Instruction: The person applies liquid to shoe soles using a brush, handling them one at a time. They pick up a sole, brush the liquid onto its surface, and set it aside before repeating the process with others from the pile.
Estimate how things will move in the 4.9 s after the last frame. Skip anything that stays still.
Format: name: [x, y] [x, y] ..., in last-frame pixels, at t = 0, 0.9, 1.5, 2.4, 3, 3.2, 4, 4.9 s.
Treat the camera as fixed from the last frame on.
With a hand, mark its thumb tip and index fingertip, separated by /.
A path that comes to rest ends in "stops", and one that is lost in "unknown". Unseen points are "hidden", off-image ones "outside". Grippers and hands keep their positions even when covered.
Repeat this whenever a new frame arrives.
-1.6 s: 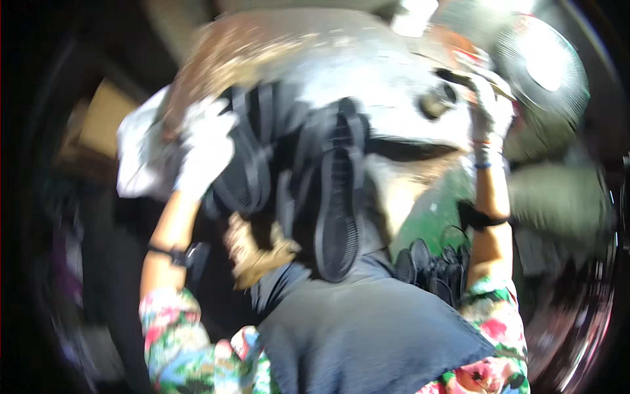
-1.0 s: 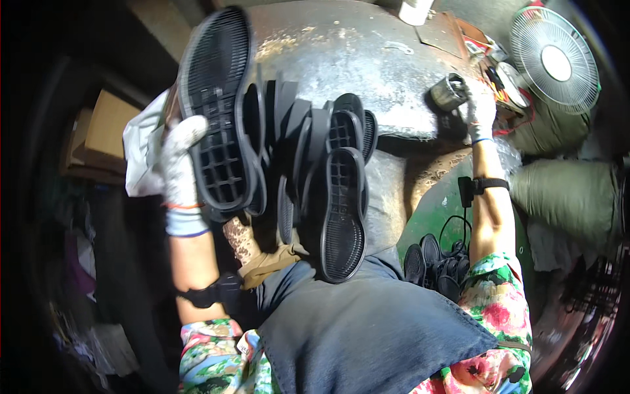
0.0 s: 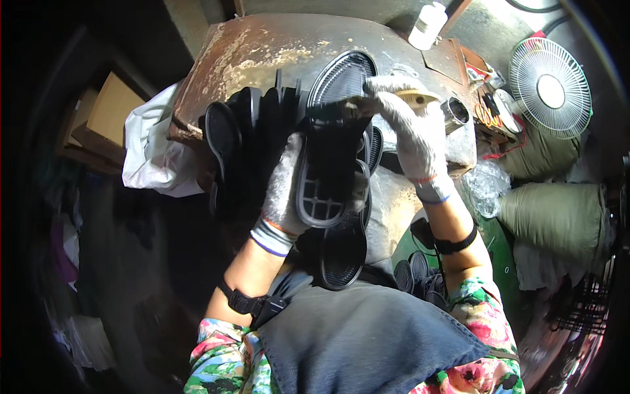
wooden-handled brush: [372, 104] [412, 114] [359, 121] [360, 110] [311, 216] [331, 210] [302, 164] [322, 119]
black rubber shoe sole: [335, 138] [325, 159] [314, 188] [314, 185] [275, 126] [258, 130] [248, 127] [202, 229]
left hand: [286, 133]/[347, 135] [295, 163]/[315, 159] [276, 178]/[333, 182] [275, 174]/[332, 186] [230, 132]/[285, 116] [209, 124]/[277, 125] [213, 147]/[249, 140] [179, 245]/[209, 240]
right hand: [376, 107]/[370, 88] [408, 117]/[405, 106] [351, 133]/[347, 120] [359, 117]/[358, 106] [312, 228]/[305, 211] [338, 221]/[332, 205] [296, 171]/[290, 152] [332, 139]/[315, 109]

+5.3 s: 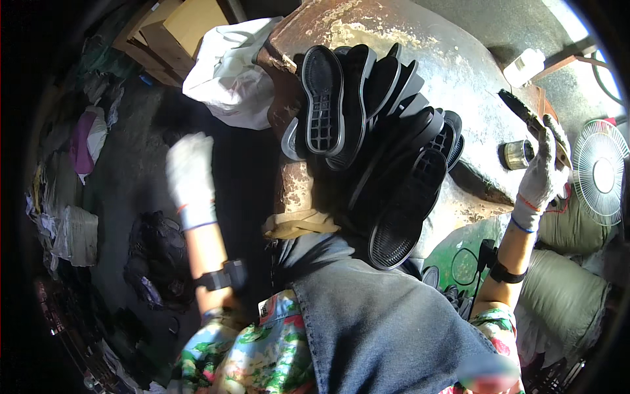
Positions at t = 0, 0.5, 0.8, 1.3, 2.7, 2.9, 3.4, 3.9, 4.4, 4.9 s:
wooden-handled brush: [534, 124] [535, 153] [523, 152] [525, 110] [493, 143] [475, 143] [474, 137] [482, 133] [453, 148] [435, 180]
black rubber shoe sole: [323, 99] [317, 92] [331, 89] [433, 100] [437, 146] [425, 169] [430, 165] [430, 164] [430, 139] [406, 86]
left hand: [189, 159]/[190, 149] [290, 106]/[281, 96] [296, 90]/[297, 70] [379, 88]/[427, 113] [407, 152]/[415, 139] [394, 170]/[407, 180] [385, 148]/[407, 171] [392, 162]/[401, 178] [381, 126]/[418, 148] [349, 67]/[404, 96]
right hand: [540, 132]/[541, 120] [530, 152]/[532, 151] [519, 152]/[523, 151] [525, 130]/[531, 114] [489, 141]/[488, 131] [467, 148]/[470, 135] [466, 135]/[469, 131] [476, 137]/[479, 124] [455, 152]/[458, 136] [432, 190]/[438, 174]

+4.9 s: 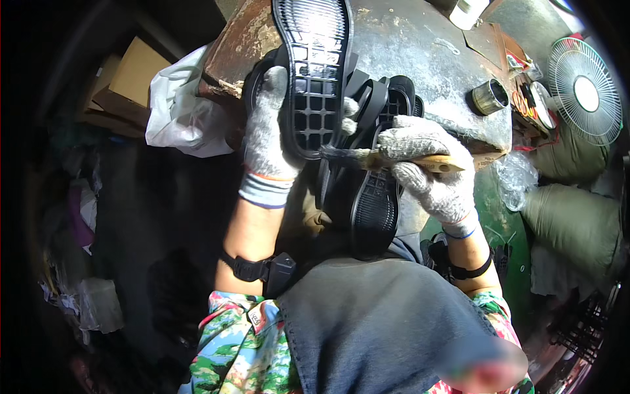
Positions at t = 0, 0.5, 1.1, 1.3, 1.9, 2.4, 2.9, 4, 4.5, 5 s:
wooden-handled brush: [389, 160] [372, 124] [412, 65] [395, 74] [474, 72] [521, 86] [515, 104] [426, 87] [432, 106] [409, 113]
black rubber shoe sole: [315, 71] [309, 64] [318, 117] [315, 161] hidden hidden hidden hidden hidden hidden
black rubber shoe sole: [279, 95] [279, 95] [279, 95] [279, 95] [279, 95] [283, 113] [289, 55] [389, 86] [369, 95] [368, 145]
left hand: [266, 72]/[336, 78] [265, 93]/[298, 88] [276, 146]/[298, 130] [270, 186]/[313, 171] [127, 260]/[127, 237] [244, 96]/[254, 91] [265, 73]/[269, 64] [341, 89]/[396, 101] [330, 114]/[335, 82] [345, 146]/[369, 158]
right hand: [388, 172]/[389, 152] [359, 131]/[357, 118] [399, 66]/[398, 54] [381, 78]/[381, 63] [487, 76]/[483, 62] [515, 81]/[516, 74] [513, 103]/[510, 98] [434, 85]/[424, 74] [432, 108]/[424, 93] [413, 113]/[409, 102]

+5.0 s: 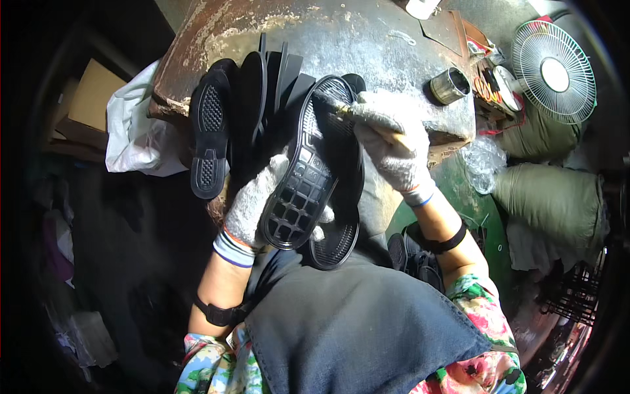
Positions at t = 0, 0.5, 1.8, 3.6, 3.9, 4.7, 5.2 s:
wooden-handled brush: [359, 115] [383, 92] [331, 166] [406, 31] [411, 46] [468, 84] [416, 15]
black rubber shoe sole: [308, 163] [320, 159] [132, 126] hidden hidden hidden hidden
black rubber shoe sole: [250, 110] [250, 110] [250, 110] [250, 110] [250, 110] [160, 131] [304, 55]
left hand: [289, 161]/[319, 167] [305, 181]/[315, 156] [183, 87]/[256, 80] [124, 340]/[106, 310] [168, 180]/[161, 172] [147, 157]/[161, 136] [233, 83]/[309, 87]
right hand: [364, 114]/[358, 103] [371, 96]/[375, 92] [330, 176]/[326, 157] [438, 59]/[428, 30] [429, 59]/[430, 40] [464, 89]/[468, 77] [421, 30]/[423, 12]

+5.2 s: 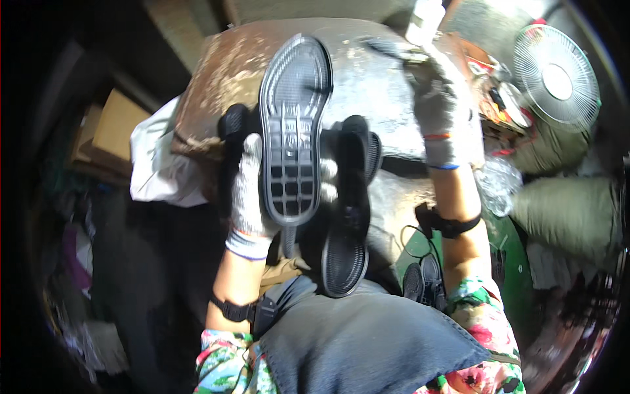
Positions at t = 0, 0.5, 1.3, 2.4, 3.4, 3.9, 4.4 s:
wooden-handled brush: [408, 53] [362, 124] [396, 117] [354, 162] [298, 225] [287, 193] [282, 149]
black rubber shoe sole: [294, 130] [326, 151] [303, 174] [301, 188] [248, 145] [204, 163] [223, 151]
left hand: [246, 138]/[314, 137] [292, 149]/[339, 154] [254, 167]/[301, 167] [256, 194]/[310, 192] [206, 154]/[257, 136] [169, 166]/[222, 151] [195, 183]/[241, 167]
right hand: [415, 68]/[415, 48] [367, 118]/[359, 107] [393, 115]/[389, 103] [344, 159]/[346, 150] [302, 238]/[294, 218] [280, 205]/[275, 180] [266, 168]/[265, 153]

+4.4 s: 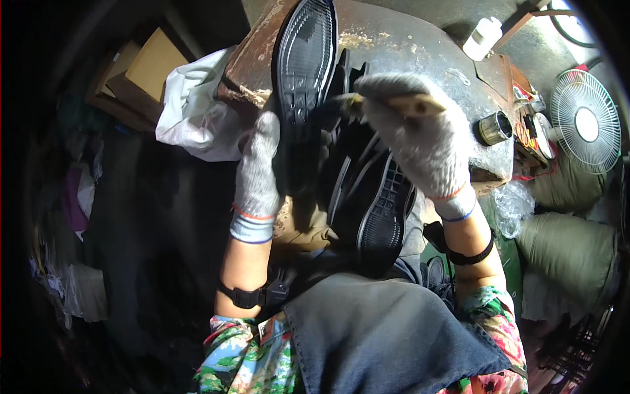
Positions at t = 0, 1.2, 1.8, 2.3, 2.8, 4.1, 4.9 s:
wooden-handled brush: [379, 103] [473, 96] [522, 127] [516, 124] [462, 80] [468, 121] [414, 107]
black rubber shoe sole: [330, 100] [330, 100] [317, 121] [324, 81] [409, 135] [382, 140] [367, 169]
left hand: [258, 120]/[308, 117] [157, 219]/[151, 208] [284, 149]/[269, 152] [288, 89]/[342, 82] [365, 113]/[413, 140] [328, 126]/[370, 144] [321, 150]/[376, 164]
right hand: [359, 116]/[359, 103] [485, 102]/[485, 87] [513, 126]/[518, 125] [532, 131]/[529, 123] [479, 88]/[473, 75] [463, 117]/[460, 107] [404, 114]/[402, 103]

